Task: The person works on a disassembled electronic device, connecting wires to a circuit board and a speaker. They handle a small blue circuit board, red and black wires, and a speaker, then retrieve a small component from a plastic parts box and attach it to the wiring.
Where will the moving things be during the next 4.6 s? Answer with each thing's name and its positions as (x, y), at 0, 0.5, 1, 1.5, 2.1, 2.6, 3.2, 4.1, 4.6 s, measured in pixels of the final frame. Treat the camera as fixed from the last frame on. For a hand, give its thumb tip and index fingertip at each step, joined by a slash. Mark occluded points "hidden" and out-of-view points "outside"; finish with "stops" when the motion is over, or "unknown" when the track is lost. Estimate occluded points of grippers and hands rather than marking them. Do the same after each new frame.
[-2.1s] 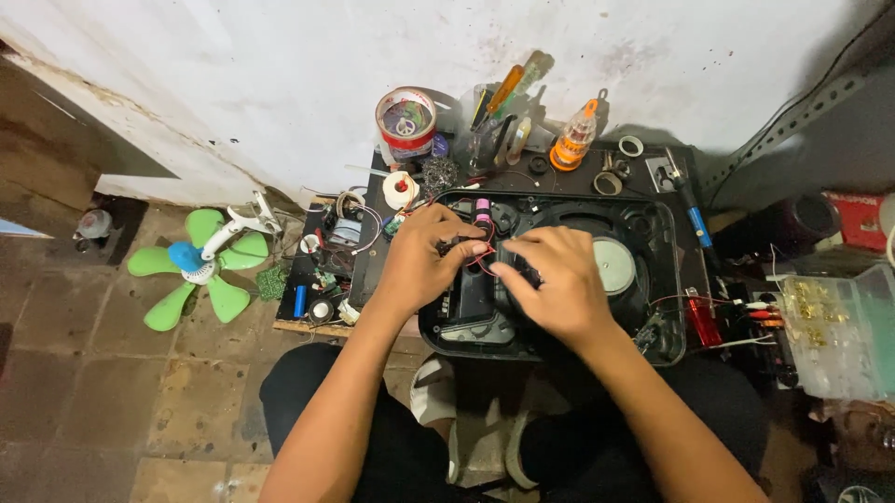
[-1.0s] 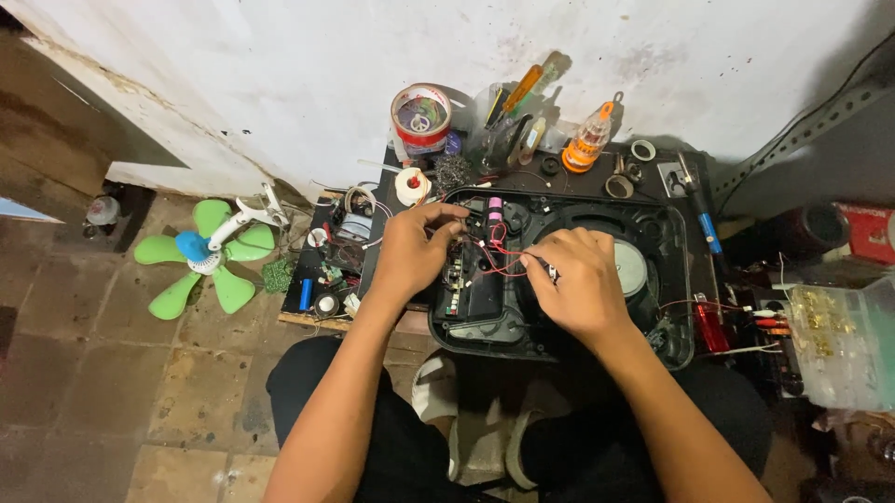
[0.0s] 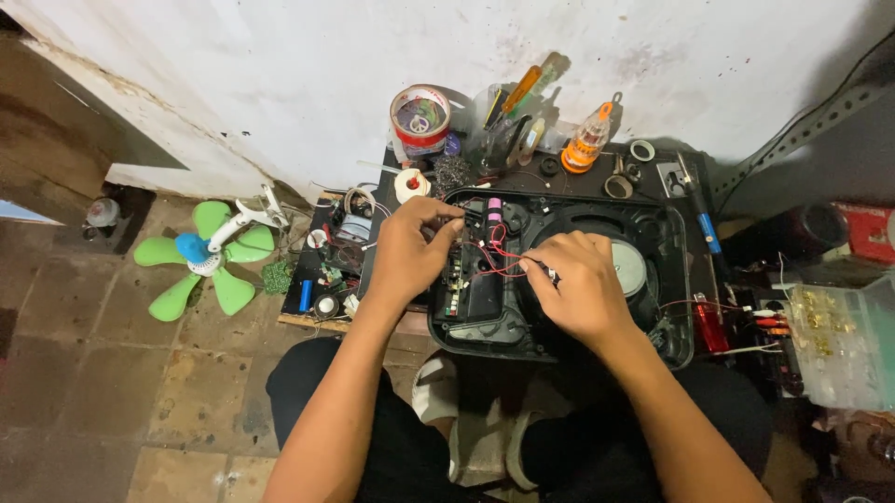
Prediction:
left hand: (454, 217)/(458, 209) (476, 229)/(470, 225) (469, 225)/(463, 221) (466, 228)/(460, 233) (461, 233)/(456, 243) (463, 231)/(459, 239) (451, 221)/(455, 223) (453, 246)/(455, 242) (449, 250)/(452, 246)
right hand: (526, 262)/(524, 262) (525, 261)/(524, 263) (524, 260)/(526, 263) (524, 261)/(526, 264) (526, 262)/(527, 263) (528, 264)/(523, 263) (536, 266)/(530, 261) (627, 230)/(618, 270) (617, 231)/(614, 273)

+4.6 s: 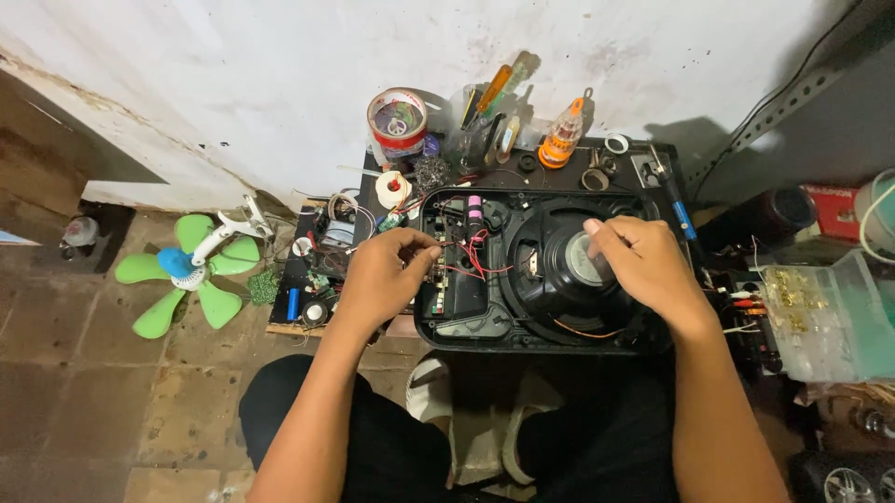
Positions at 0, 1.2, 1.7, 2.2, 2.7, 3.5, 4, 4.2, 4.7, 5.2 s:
left hand: (432, 248)/(434, 245) (432, 278)/(411, 294) (451, 314)/(445, 321) (476, 317)/(472, 313) (479, 320)/(476, 315) (468, 259)/(465, 255) (467, 257)/(466, 253) (464, 261)/(462, 258) (459, 262)/(458, 259) (456, 259)/(451, 256)
right hand: (593, 222)/(593, 263) (633, 204)/(624, 196) (544, 246)/(536, 241) (492, 303)/(481, 288) (489, 297)/(475, 291) (486, 311)/(482, 311) (514, 286)/(506, 276) (655, 216)/(638, 207) (730, 205)/(719, 200) (730, 245)/(727, 245)

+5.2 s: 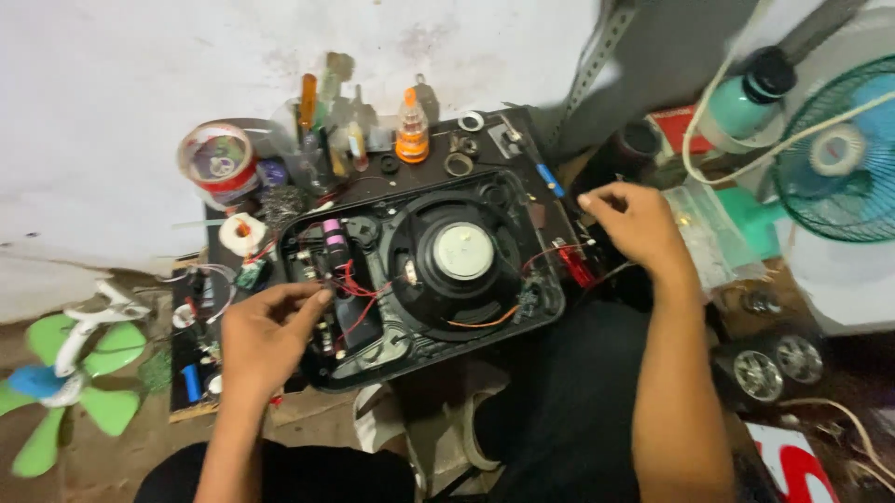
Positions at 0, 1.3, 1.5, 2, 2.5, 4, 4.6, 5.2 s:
small circuit board with orange, green and red wires: (529, 300) (521, 288) (514, 282) (487, 279) (485, 268) (485, 276) stops
right hand: (586, 199)/(587, 198) (560, 251)/(548, 255) (544, 237)/(545, 244) (532, 229)/(535, 236) (520, 207)/(516, 206) (482, 234)/(475, 225) (475, 245)/(468, 228) (477, 254)/(465, 227)

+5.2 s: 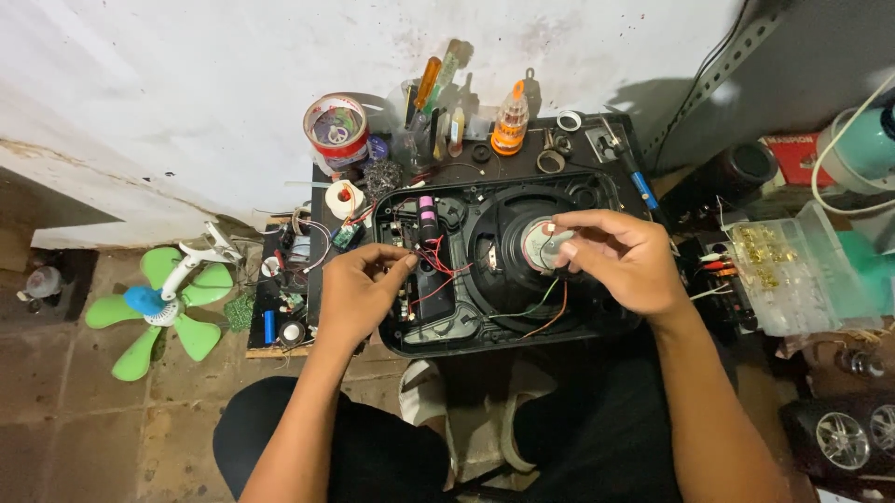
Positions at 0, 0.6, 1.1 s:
right hand: (565, 248)/(556, 221) (585, 255)/(580, 232) (572, 274)/(572, 270)

